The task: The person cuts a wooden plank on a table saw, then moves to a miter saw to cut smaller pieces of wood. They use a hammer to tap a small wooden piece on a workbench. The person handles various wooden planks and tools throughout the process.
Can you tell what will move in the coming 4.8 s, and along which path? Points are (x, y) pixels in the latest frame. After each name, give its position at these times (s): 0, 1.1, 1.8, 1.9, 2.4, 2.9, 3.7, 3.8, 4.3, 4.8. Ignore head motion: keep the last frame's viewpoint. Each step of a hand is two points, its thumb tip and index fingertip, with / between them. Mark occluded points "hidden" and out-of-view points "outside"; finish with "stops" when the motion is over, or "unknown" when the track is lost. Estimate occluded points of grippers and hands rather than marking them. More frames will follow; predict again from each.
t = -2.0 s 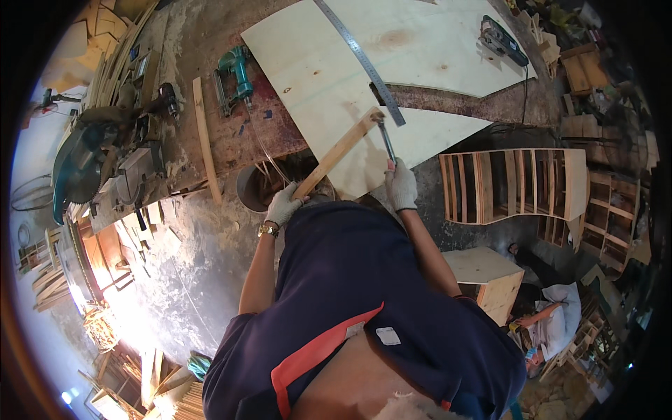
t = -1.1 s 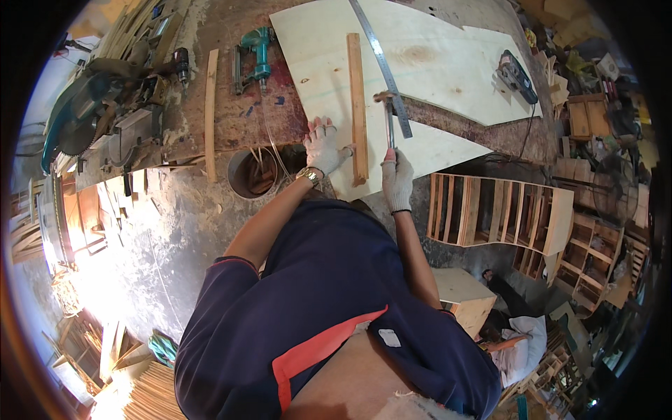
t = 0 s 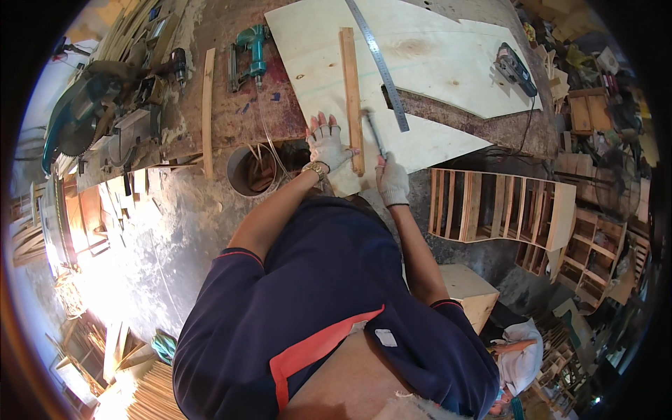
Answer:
claw hammer: (379, 146) (416, 214) (380, 158) (386, 150) (382, 153) (371, 166) (382, 157) (404, 147) (405, 148) (374, 162)
narrow wooden strip: (352, 99) (347, 128) (301, 177) (302, 178) (300, 182) (301, 184) (300, 175) stops
left hand: (358, 152)/(330, 116) (375, 143)/(374, 132) (323, 167)/(313, 177) (324, 166)/(314, 177) (324, 168)/(313, 173) (325, 169)/(311, 169) (327, 165)/(309, 163) stops
right hand: (381, 156)/(386, 157) (412, 215)/(402, 222) (383, 164)/(381, 171) (383, 160)/(381, 163) (373, 161)/(378, 156) (374, 168)/(376, 161) (387, 160)/(382, 174) (403, 154)/(391, 169) (387, 157)/(387, 159) (373, 168)/(378, 168)

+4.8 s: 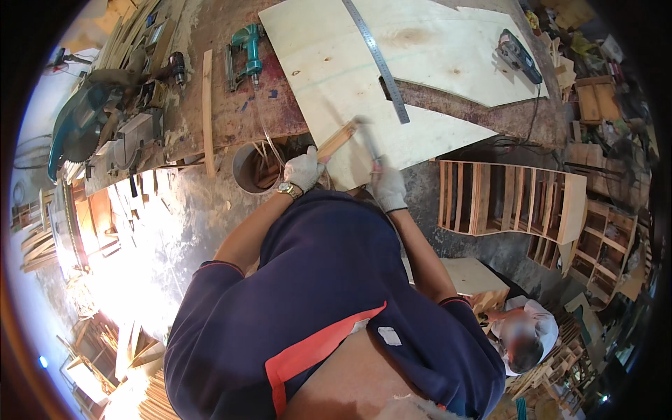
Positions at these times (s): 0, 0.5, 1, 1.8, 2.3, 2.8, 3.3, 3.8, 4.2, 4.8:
claw hammer: (375, 154) (359, 154) (378, 139) (367, 142) (366, 142) (383, 147) (389, 150) (379, 153) (386, 124) (389, 114)
narrow wooden strip: (303, 169) (305, 172) (305, 167) (308, 171) (305, 171) (304, 170) (302, 175) (302, 174) (290, 179) (276, 252)
left hand: (328, 159)/(310, 157) (329, 159)/(311, 157) (328, 150)/(315, 169) (331, 156)/(318, 168) (334, 158)/(315, 164) (335, 160)/(311, 157) (335, 160)/(312, 157) (337, 157)/(314, 158) (314, 162)/(304, 156) (288, 241)/(280, 237)
right hand: (374, 161)/(379, 160) (361, 163)/(368, 160) (378, 147)/(375, 155) (368, 145)/(370, 155) (370, 150)/(370, 156) (381, 162)/(385, 157) (378, 161)/(382, 158) (380, 162)/(385, 163) (388, 125)/(387, 137) (386, 109)/(390, 125)

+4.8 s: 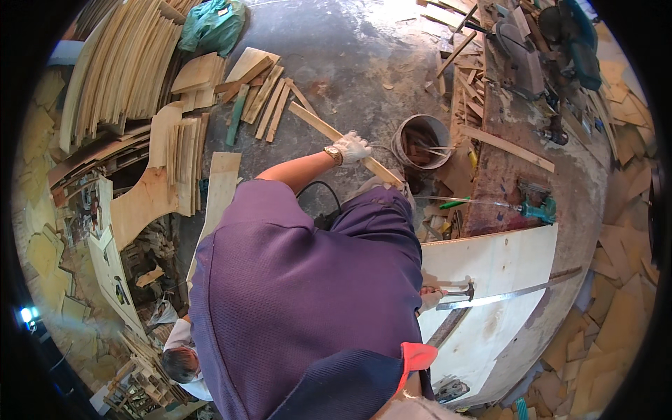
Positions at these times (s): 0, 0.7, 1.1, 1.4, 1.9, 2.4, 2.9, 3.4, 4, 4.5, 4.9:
claw hammer: (443, 293) (437, 291) (439, 290) (438, 289) (423, 299) (429, 294) (443, 293) (443, 296) (438, 267) (455, 286) (437, 272)
narrow wooden strip: (348, 145) (304, 111) hidden hidden hidden hidden hidden hidden hidden hidden hidden
narrow wooden strip: (509, 148) (509, 148) (509, 148) (511, 154) (497, 228) (471, 228) (446, 234) (447, 230) (447, 221) (456, 252) (427, 291)
left hand: (356, 162)/(362, 154) (311, 129)/(322, 119) (444, 141)/(456, 123) (478, 144)/(473, 133) (459, 232)/(475, 229) (458, 223)/(470, 219) (439, 230)/(441, 217) (433, 227)/(442, 213) (437, 218)/(452, 205) (457, 240)/(456, 243) (439, 265)/(433, 260)
right hand: (447, 291)/(434, 291) (442, 290)/(430, 288) (438, 290)/(425, 285) (436, 288)/(422, 283) (422, 299)/(413, 286) (426, 292)/(415, 279) (439, 289)/(427, 280) (438, 289)/(431, 287) (431, 259)/(427, 259) (443, 272)/(445, 271) (421, 271)/(422, 278)

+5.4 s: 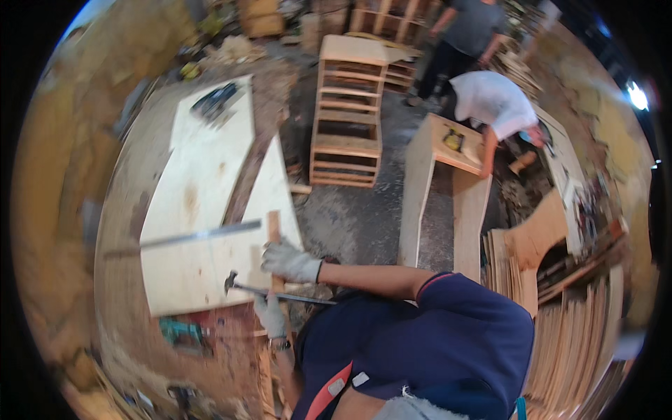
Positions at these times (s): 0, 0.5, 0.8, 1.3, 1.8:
claw hammer: (272, 295) (235, 367) (236, 384) (218, 378) (218, 378)
narrow wooden strip: (276, 268) (323, 259) (316, 262) (325, 264) (389, 303)
left hand: (270, 289)/(270, 287) (230, 360)/(234, 363) (226, 376)/(229, 382) (233, 338)/(216, 346) (233, 336)/(224, 343)
right hand: (278, 269)/(269, 268) (352, 261)/(355, 255) (350, 275)/(352, 270) (358, 293)/(362, 288) (389, 316)/(395, 311)

